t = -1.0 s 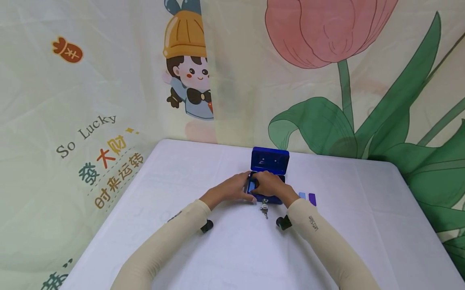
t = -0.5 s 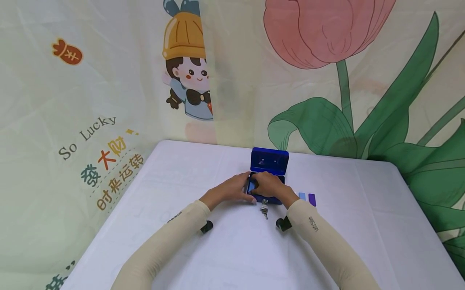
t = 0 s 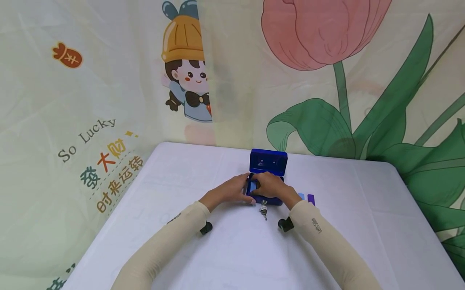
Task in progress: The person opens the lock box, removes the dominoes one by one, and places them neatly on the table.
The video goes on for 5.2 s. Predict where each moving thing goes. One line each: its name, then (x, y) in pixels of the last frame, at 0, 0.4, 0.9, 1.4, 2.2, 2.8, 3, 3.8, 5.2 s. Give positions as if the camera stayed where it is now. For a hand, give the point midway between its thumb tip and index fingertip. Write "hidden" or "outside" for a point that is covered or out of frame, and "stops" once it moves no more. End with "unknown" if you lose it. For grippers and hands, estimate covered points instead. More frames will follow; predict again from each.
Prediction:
light blue domino: (253, 187) (257, 186) (263, 185) (268, 185) (277, 186) (285, 186) (287, 186) (302, 190) (319, 197)
right hand: (239, 186) (243, 186) (248, 185) (254, 185) (262, 184) (269, 186) (272, 187) (286, 191) (303, 198)

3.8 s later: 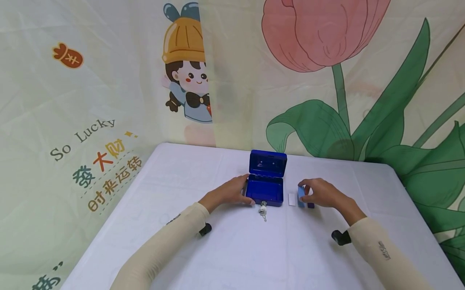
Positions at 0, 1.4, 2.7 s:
light blue domino: (302, 192) (318, 200) (319, 202)
right hand: (285, 193) (302, 200) (303, 201)

